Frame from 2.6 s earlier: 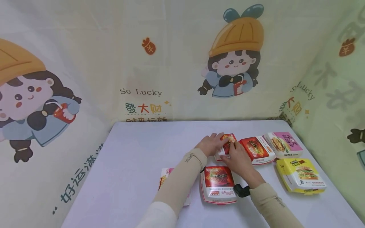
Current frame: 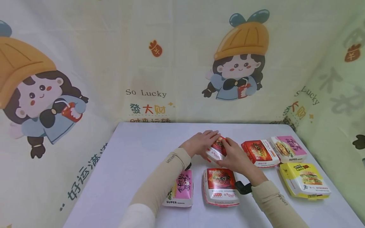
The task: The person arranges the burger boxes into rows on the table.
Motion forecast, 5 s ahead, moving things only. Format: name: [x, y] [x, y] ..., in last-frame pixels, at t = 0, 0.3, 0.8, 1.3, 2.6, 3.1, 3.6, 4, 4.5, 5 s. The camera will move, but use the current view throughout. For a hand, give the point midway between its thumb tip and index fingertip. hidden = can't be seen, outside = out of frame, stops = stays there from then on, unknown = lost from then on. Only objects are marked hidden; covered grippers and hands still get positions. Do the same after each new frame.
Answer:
red and white burger box: [217, 149] [216, 149] [214, 149] [212, 149] [204, 149] [201, 149] [199, 149] [197, 149] [193, 149] [190, 151]
left hand: [215, 149] [214, 149] [212, 149] [211, 149] [203, 151] [200, 151] [197, 151] [196, 151] [192, 151] [188, 153]
right hand: [219, 152] [218, 152] [216, 153] [215, 152] [208, 152] [205, 153] [203, 154] [201, 154] [200, 154] [195, 156]

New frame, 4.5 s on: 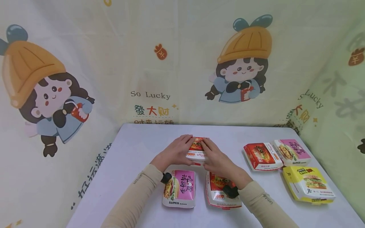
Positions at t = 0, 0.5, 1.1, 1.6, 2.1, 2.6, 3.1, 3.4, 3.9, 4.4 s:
red and white burger box: [196, 150] [193, 152] [189, 154] [187, 154] [186, 156] stops
left hand: [195, 152] [191, 154] [187, 155] [185, 156] [184, 157] [182, 158] [183, 159] [184, 158] [189, 155] [195, 154]
right hand: [202, 155] [198, 157] [194, 159] [193, 161] [190, 164] [190, 164] [189, 164] [190, 163] [196, 159] [204, 156]

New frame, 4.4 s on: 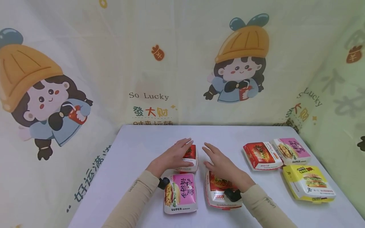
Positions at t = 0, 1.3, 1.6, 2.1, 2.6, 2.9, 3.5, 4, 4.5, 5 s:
left hand: [194, 155] [204, 157] [208, 157] [216, 158] [223, 156] [227, 156] [237, 154] [243, 156] [246, 158] [248, 160]
right hand: [203, 157] [213, 165] [216, 164] [227, 161] [242, 157] [250, 154] [259, 154] [258, 157] stops

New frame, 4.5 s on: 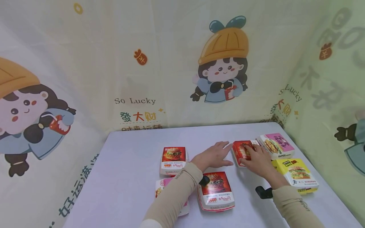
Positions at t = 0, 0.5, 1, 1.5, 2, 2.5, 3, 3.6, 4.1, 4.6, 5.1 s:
red and white burger box: [248, 153] [243, 150] [242, 150] [240, 151] [238, 153] [237, 154] [237, 155] [237, 156] [236, 156] [234, 155] [232, 155]
right hand: [244, 155] [243, 154] [244, 155] [242, 155] [240, 158] [241, 160] [239, 160] [238, 161] stops

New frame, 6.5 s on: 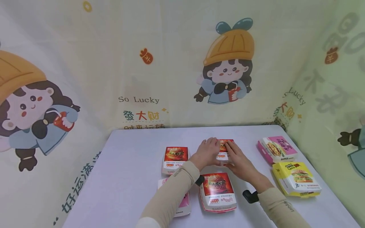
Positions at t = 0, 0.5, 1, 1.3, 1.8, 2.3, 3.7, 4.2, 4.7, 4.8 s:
red and white burger box: [224, 151] [218, 152] [213, 154] [212, 156] [210, 157] stops
left hand: [221, 154] [215, 154] [212, 157] [210, 159] [208, 160] [208, 161] [208, 160] [214, 158] [220, 158] [222, 159]
right hand: [227, 157] [220, 157] [217, 159] [216, 160] [214, 161] [213, 162] [214, 161] [223, 159] [231, 159] [233, 160]

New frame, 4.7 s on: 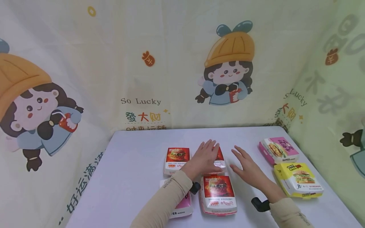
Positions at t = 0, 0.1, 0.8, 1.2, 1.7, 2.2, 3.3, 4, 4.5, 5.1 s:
right hand: [232, 160] [234, 160] [243, 163] [250, 164] [263, 166] [279, 168] [302, 173] [301, 175] stops

